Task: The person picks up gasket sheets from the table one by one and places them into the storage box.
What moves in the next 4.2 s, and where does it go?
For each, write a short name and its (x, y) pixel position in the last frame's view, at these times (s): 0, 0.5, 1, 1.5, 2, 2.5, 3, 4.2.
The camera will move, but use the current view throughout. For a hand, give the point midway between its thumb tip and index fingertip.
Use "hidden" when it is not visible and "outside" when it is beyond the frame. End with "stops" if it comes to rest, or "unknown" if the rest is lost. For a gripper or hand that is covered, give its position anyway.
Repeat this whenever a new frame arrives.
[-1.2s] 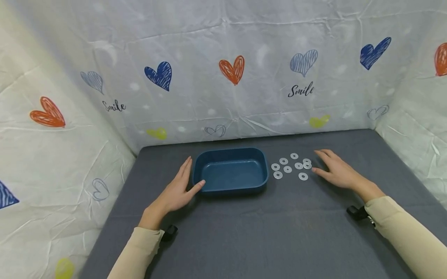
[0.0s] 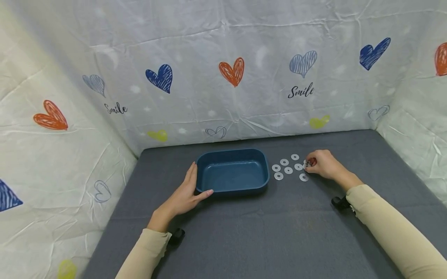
silver metal washer: (307, 165) (306, 164) (307, 165) (310, 164) (305, 162) (296, 160) (281, 159) (245, 166)
right hand: (290, 165) (289, 166) (290, 166) (293, 164) (289, 163) (279, 161) (265, 161) (229, 166)

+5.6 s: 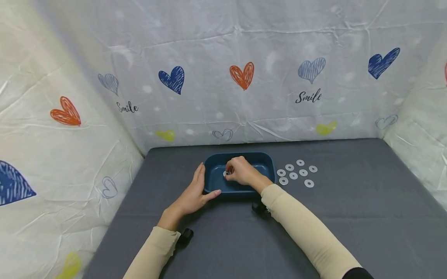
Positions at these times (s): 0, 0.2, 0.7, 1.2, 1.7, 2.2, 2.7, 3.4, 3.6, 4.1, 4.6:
right hand: (212, 173) (212, 174) (211, 173) (222, 171) (234, 174) (253, 174) (270, 174) (288, 180) stops

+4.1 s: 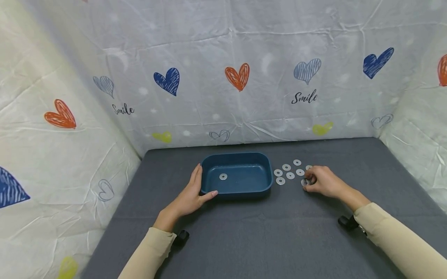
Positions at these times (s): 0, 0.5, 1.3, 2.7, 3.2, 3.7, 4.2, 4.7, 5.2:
silver metal washer: (305, 182) (305, 184) (305, 184) (303, 178) (292, 174) (275, 173) (258, 175) (239, 178) (225, 180)
right hand: (288, 182) (288, 182) (289, 182) (286, 177) (276, 174) (260, 174) (243, 175) (224, 177) (210, 180)

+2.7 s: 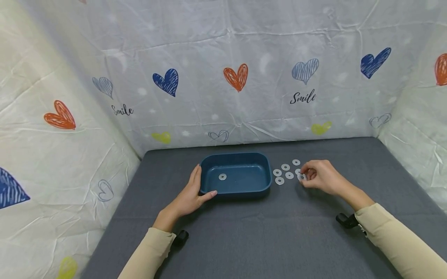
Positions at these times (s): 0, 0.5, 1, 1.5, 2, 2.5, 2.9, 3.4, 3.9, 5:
silver metal washer: (302, 177) (291, 174) (273, 173) (257, 175) (238, 177) (224, 180) (220, 183) stops
right hand: (285, 177) (275, 173) (259, 173) (242, 175) (223, 177) (209, 180) (204, 183) (206, 184) (214, 177) (253, 180)

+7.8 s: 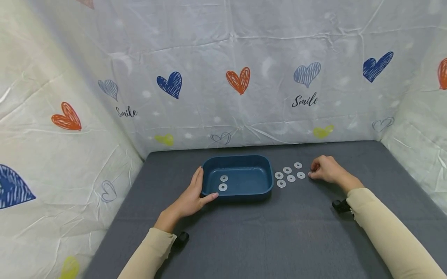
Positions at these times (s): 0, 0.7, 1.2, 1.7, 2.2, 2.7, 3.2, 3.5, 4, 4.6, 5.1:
silver metal washer: (312, 173) (312, 174) (312, 174) (312, 174) (314, 173) (309, 172) (301, 170) (293, 169) (277, 171) (250, 171) (238, 169)
right hand: (294, 171) (296, 173) (296, 173) (295, 174) (297, 173) (293, 172) (285, 170) (278, 170) (262, 171) (236, 172) (223, 169)

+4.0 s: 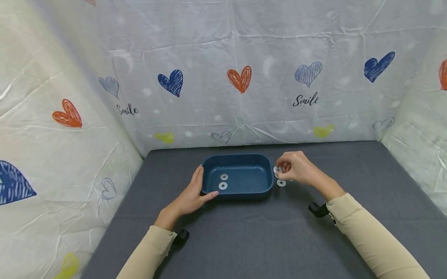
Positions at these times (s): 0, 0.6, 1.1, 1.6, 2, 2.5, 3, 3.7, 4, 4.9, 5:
silver metal washer: (277, 170) (251, 170) (238, 168) (233, 171) stops
right hand: (262, 170) (236, 171) (223, 168) (219, 170) (219, 172) (220, 171) (232, 171) (257, 173) (268, 173) (283, 173) (284, 173)

